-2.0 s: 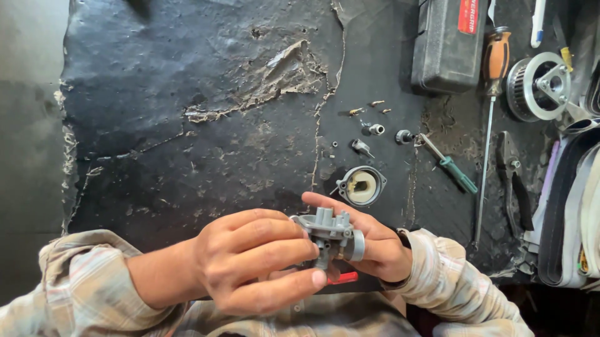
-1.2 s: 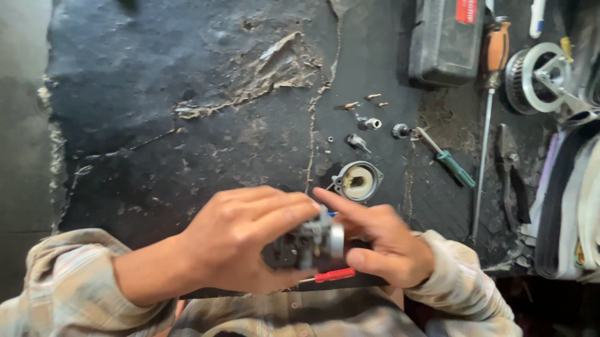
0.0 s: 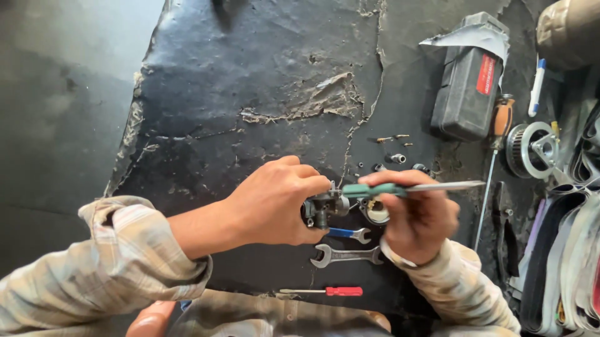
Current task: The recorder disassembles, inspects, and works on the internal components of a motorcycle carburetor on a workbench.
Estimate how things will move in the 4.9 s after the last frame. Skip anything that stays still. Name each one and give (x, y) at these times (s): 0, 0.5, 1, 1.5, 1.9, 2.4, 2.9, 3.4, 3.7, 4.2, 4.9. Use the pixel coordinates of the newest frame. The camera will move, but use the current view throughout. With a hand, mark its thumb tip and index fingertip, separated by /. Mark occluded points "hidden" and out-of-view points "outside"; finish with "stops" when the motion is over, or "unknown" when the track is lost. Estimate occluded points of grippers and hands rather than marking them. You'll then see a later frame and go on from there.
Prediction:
green-handled screwdriver: (403, 190) (405, 197) (405, 203) (417, 211) (397, 204) (515, 220) (456, 202) (388, 235) stops
small wrench with blue grip: (341, 232) (341, 232) (341, 232) (341, 232) (341, 232) (341, 232) (341, 232) (340, 233) (418, 246) (377, 231) (371, 232)
left hand: (321, 232)/(318, 198) (320, 231)/(324, 195) (320, 231)/(323, 195) (320, 233)/(325, 197) (321, 234)/(325, 196) (318, 229)/(330, 189) (321, 226)/(324, 179) (318, 227)/(318, 179) (315, 231)/(307, 190) (311, 242)/(298, 204) (311, 243)/(299, 206)
right hand: (391, 197)/(401, 174) (393, 206)/(409, 183) (396, 210)/(412, 188) (402, 211)/(419, 189) (388, 207)/(412, 189) (498, 288)/(517, 193) (456, 208)/(460, 195) (354, 241)/(353, 224) (400, 245)/(405, 235) (374, 237)/(377, 215) (372, 240)/(373, 217)

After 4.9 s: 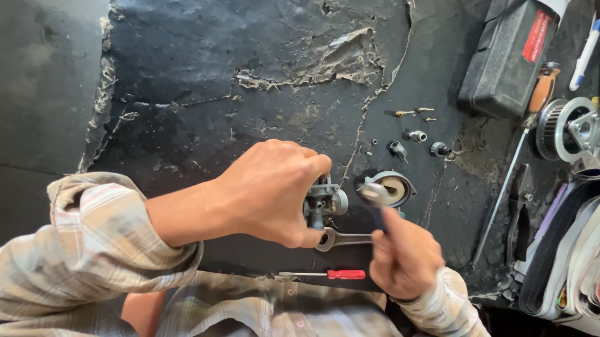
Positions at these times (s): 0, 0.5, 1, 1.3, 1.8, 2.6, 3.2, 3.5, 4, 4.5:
grey metal carburetor body: (322, 200) (321, 202) (319, 203) (320, 201) (320, 200) (336, 209) (330, 205) (326, 205) (327, 200) (334, 191)
small wrench with blue grip: (381, 219) (374, 211) (351, 202) (360, 215) (374, 217) (503, 159) (476, 157) (466, 158) (462, 157) (459, 154)
left hand: (313, 231)/(301, 189) (313, 232)/(302, 190) (312, 233)/(302, 190) (315, 233)/(302, 188) (315, 232)/(302, 188) (322, 228)/(341, 182) (333, 238)/(313, 189) (339, 239)/(292, 206) (340, 229)/(299, 206) (333, 223)/(334, 165)
right hand: (380, 227)/(385, 204) (382, 235)/(386, 209) (367, 229)/(369, 204) (371, 234)/(371, 210) (371, 234)/(374, 210) (506, 178)/(531, 156) (475, 171)/(510, 153) (461, 168)/(483, 147) (449, 166)/(480, 139) (448, 166)/(471, 153)

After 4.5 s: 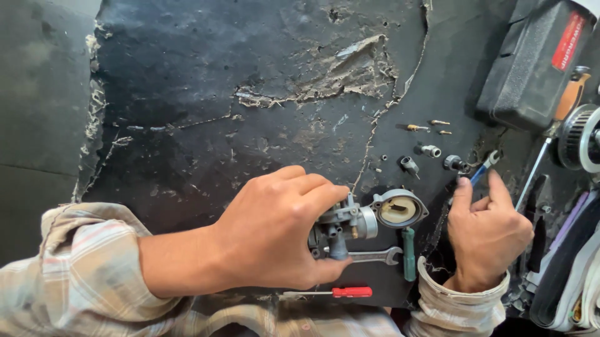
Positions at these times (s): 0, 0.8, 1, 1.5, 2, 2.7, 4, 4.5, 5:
grey metal carburetor body: (341, 226) (349, 238) (347, 238) (346, 239) (343, 241) (346, 249) (340, 240) (341, 214) (336, 205)
small round sleeve ring: hidden hidden hidden hidden hidden hidden (404, 262) (462, 259) (512, 256)
left hand: (341, 261)/(342, 197) (341, 259)/(386, 181) (342, 267)/(372, 165) (349, 278)/(367, 166) (350, 278)/(374, 174) (346, 269)/(382, 202) (329, 255)/(351, 208) (330, 239)/(350, 181) (338, 225)/(349, 170)
right hand: (465, 184)/(492, 170) (361, 238)/(379, 223) (355, 245)/(378, 223) (355, 252)/(378, 222) (351, 252)/(373, 223) (356, 259)/(349, 234) (383, 266)/(390, 257) (379, 238)/(384, 230) (464, 239)/(471, 237)

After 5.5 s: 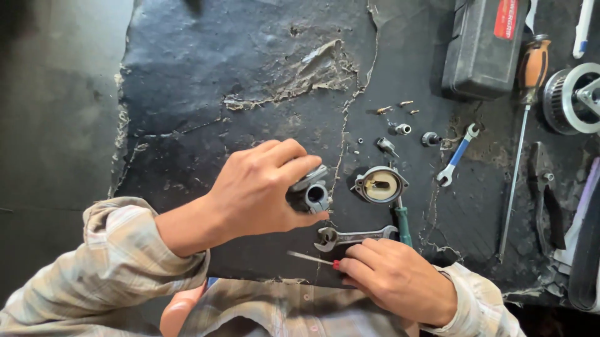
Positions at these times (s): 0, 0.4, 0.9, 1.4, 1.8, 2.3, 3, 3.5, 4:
grey metal carburetor body: (310, 191) (307, 196) (312, 203) (314, 202) (315, 202) (314, 203) (312, 197) stops
red-handled screwdriver: (336, 265) (387, 256) (367, 244) (361, 242) (364, 244) (358, 247) (362, 241) (357, 238) (389, 217)
left hand: (322, 214)/(316, 161) (318, 224)/(312, 179) (325, 224)/(318, 181) (328, 222)/(319, 178) (328, 222)/(322, 176) (329, 223)/(321, 175) (328, 219)/(319, 173) stops
right hand: (349, 286)/(344, 269) (400, 260)/(403, 244) (377, 248)/(379, 233) (374, 249)/(373, 236) (375, 251)/(374, 238) (369, 252)/(371, 241) (376, 242)/(375, 233) (373, 249)/(369, 234) (394, 222)/(400, 213)

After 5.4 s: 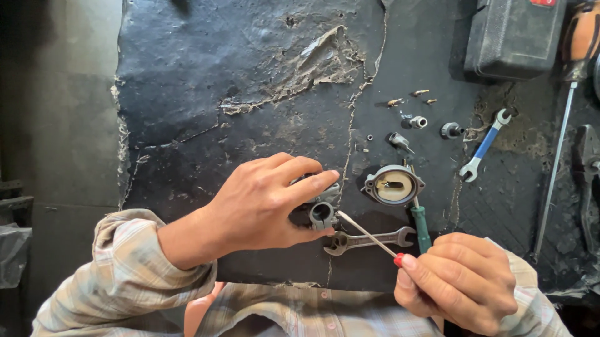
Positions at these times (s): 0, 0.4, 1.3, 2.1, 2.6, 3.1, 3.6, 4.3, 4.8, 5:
grey metal carburetor body: (317, 204) (328, 211) (319, 211) (320, 205) (321, 204) (303, 213) (310, 234) (317, 284) (320, 296) (316, 297)
red-handled screwdriver: (397, 258) (379, 257) (398, 284) (397, 279) (389, 274) (395, 231) hidden hidden hidden hidden
left hand: (325, 231)/(336, 175) (324, 231)/(353, 169) (298, 203)/(314, 182) (297, 198)/(308, 184) (302, 200)/(309, 185) (295, 220)/(310, 186) (310, 295)/(324, 169) (325, 288)/(314, 246) (330, 307)/(317, 260) (330, 316)/(313, 262)
right hand: (407, 262)/(410, 255) (391, 260)/(391, 251) (390, 306)/(407, 297) (386, 310)/(407, 293) (377, 305)/(397, 285) (394, 233)/(402, 219) (387, 225)/(377, 215) (347, 246)/(342, 224) (350, 232)/(346, 213) (375, 229)/(373, 216)

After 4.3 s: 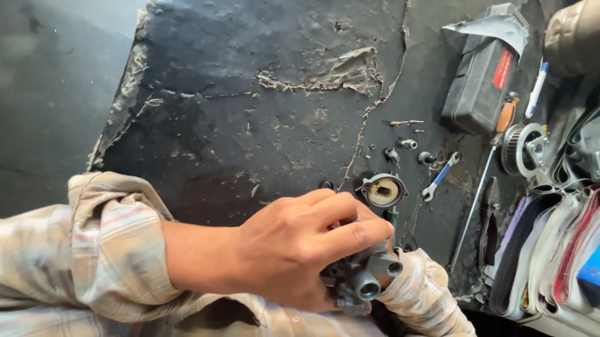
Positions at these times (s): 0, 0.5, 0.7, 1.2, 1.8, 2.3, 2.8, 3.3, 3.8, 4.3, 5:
grey metal carburetor body: (361, 274) (364, 285) (363, 286) (366, 288) (363, 293) (361, 294) (342, 168) (328, 173) (327, 167) (334, 172) (339, 173)
green-handled screwdriver: (390, 216) (390, 216) (390, 216) (390, 216) (390, 216) (390, 216) (390, 216) (392, 240) (388, 260) (380, 233) (374, 220)
red-handled screwdriver: hidden hidden hidden hidden hidden hidden (321, 229) (311, 216) stops
left hand: (354, 280)/(379, 238) (358, 297)/(383, 250) (361, 305)/(383, 251) (364, 311)/(381, 251) (344, 305)/(392, 262) (361, 310)/(391, 257) (346, 205)/(364, 126) (320, 189)/(348, 141) (317, 181)/(352, 140) (324, 185)/(358, 150) (333, 185)/(361, 152)
right hand: (332, 249)/(333, 228) (325, 237)/(326, 220) (328, 240)/(329, 228) (331, 245)/(334, 234) (328, 238)/(334, 228) (327, 241)/(337, 230) (323, 246)/(338, 238) (388, 249)/(401, 242) (394, 267)/(421, 263) (382, 253)/(398, 237) (372, 263)/(388, 226)

